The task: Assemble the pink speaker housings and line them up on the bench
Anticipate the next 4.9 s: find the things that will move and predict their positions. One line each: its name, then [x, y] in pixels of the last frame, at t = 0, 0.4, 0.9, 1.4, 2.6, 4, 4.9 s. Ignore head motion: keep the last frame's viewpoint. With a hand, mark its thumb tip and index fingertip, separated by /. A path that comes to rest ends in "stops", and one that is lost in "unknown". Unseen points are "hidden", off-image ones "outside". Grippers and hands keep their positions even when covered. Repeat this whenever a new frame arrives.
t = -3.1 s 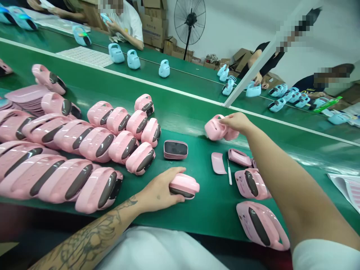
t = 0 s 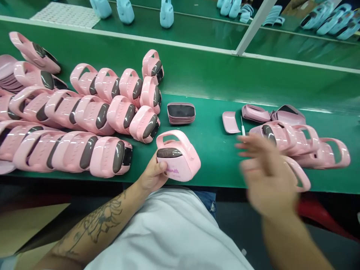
pink speaker housing with handle: [178, 157] [181, 157] [182, 166] [184, 165] [209, 171] [183, 203] [184, 202]
left hand: [167, 162]/[174, 144] [178, 175]/[160, 135] [184, 185]/[181, 151] [187, 184]/[186, 151] [198, 177]/[206, 167] [188, 198]/[185, 189] [190, 200]/[185, 191]

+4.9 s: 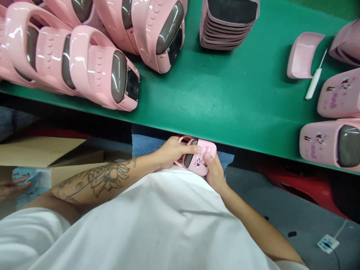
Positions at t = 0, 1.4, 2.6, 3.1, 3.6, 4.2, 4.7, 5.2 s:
pink speaker housing with handle: [196, 155] [203, 172] [188, 167] [244, 131] [249, 124] [206, 111] [215, 94] outside
left hand: [207, 153]/[199, 144] [207, 189]/[207, 149] [193, 187]/[194, 150] [214, 170]/[217, 94] [210, 159]/[224, 85] unknown
right hand: [206, 153]/[201, 144] [211, 188]/[219, 153] [191, 180]/[197, 148] [284, 150]/[259, 116] [246, 161]/[266, 97] [174, 139]/[227, 88] [183, 136]/[251, 72] outside

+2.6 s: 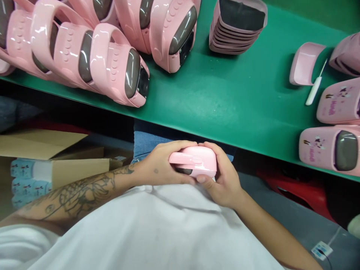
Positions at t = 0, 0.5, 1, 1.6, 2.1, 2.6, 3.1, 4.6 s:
pink speaker housing with handle: [194, 162] [252, 129] [265, 117] [223, 100] [234, 83] outside outside hidden
pink speaker housing with handle: outside outside outside outside outside outside outside [196, 138]
left hand: [198, 182]/[199, 147] [222, 163]/[227, 91] [219, 153]/[239, 81] unknown
right hand: [195, 175]/[203, 144] [289, 147]/[265, 116] [255, 154]/[274, 96] [186, 131]/[241, 84] [194, 129]/[264, 70] outside outside [322, 44]/[292, 50]

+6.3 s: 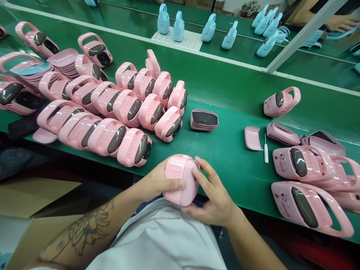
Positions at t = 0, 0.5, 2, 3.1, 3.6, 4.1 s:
pink speaker housing with handle: [180, 180] [180, 183] [180, 180] [191, 163] [195, 152] [206, 137]
pink cover panel with black lining: [190, 184] [188, 188] [184, 187] [183, 176] [192, 166] [203, 157]
left hand: [185, 184]/[189, 159] [187, 190]/[190, 160] [193, 183]/[189, 156] [182, 172]/[183, 143] unknown
right hand: [183, 204]/[193, 168] [184, 206]/[192, 174] [180, 205]/[190, 174] [199, 183]/[199, 152] [221, 161]/[208, 140] [274, 138]/[221, 122]

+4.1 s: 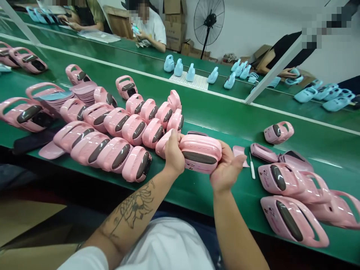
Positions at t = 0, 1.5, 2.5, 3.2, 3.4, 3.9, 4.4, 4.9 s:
pink speaker housing with handle: [200, 153] [267, 124] stops
pink speaker housing with handle: [174, 100] [190, 100] [207, 132] [182, 195] [181, 199] [190, 191] [189, 177] [187, 174]
pink cover panel with black lining: [198, 167] [259, 126] stops
pink cover panel with black lining: hidden [193, 138] [204, 119] [195, 184] [193, 193] [198, 194] [193, 185] [192, 183]
left hand: [174, 124]/[186, 138] [191, 102]/[187, 95] [182, 94]/[195, 117] [174, 163]/[194, 185] [175, 162]/[192, 187] [182, 177]/[196, 183] [191, 169]/[192, 163] [193, 178]/[186, 159]
right hand: [247, 154]/[211, 142] [196, 130]/[197, 130] [211, 111]/[210, 116] [197, 201]/[194, 181] [193, 220]/[197, 182] [192, 233]/[201, 175] [184, 209]/[200, 168] [184, 207]/[198, 166]

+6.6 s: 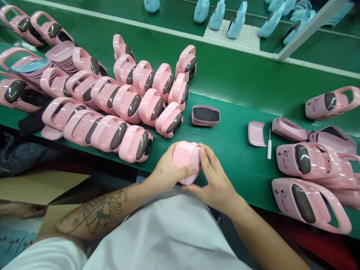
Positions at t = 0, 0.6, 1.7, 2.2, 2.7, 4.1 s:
pink speaker housing with handle: [186, 162] [185, 167] [191, 158] [188, 161] [194, 156] [214, 164]
pink cover panel with black lining: [192, 167] [189, 176] [195, 167] [188, 172] [189, 164] hidden
left hand: [200, 166]/[188, 144] [196, 168]/[183, 147] [195, 177]/[194, 140] [192, 178]/[190, 146] [182, 148]/[184, 141] [214, 171]/[216, 157]
right hand: [183, 184]/[200, 148] [184, 186]/[193, 160] [200, 164]/[209, 136] [191, 171]/[201, 147] [202, 162]/[211, 140] [224, 165]/[212, 153]

